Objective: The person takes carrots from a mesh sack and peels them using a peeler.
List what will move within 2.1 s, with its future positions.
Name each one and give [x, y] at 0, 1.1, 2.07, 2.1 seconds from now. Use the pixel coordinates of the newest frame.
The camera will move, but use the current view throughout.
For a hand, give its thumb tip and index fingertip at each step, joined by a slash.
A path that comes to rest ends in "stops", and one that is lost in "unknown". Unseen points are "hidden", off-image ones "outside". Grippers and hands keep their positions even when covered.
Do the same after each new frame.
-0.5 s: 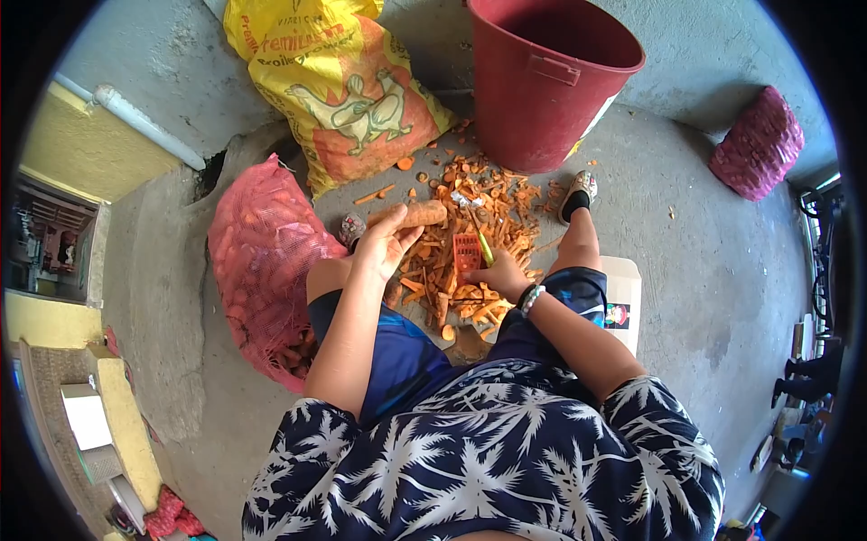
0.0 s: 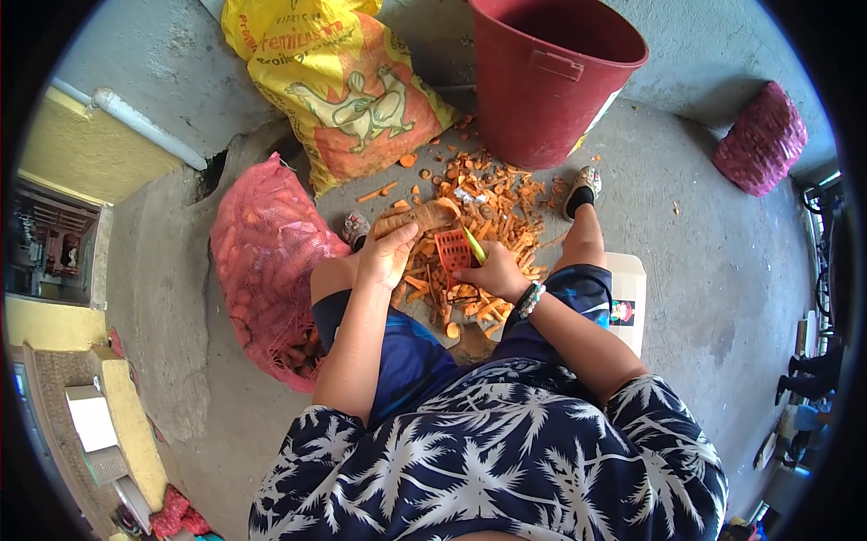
green-handled peeler with red grater: [462, 252] [458, 214] [469, 241] [469, 241]
left hand: [411, 227]/[413, 211] [399, 218]/[392, 187] [439, 238]/[431, 188] [439, 237]/[431, 187]
right hand: [458, 273]/[462, 258] [444, 239]/[445, 223] [477, 249]/[482, 238] [476, 250]/[481, 239]

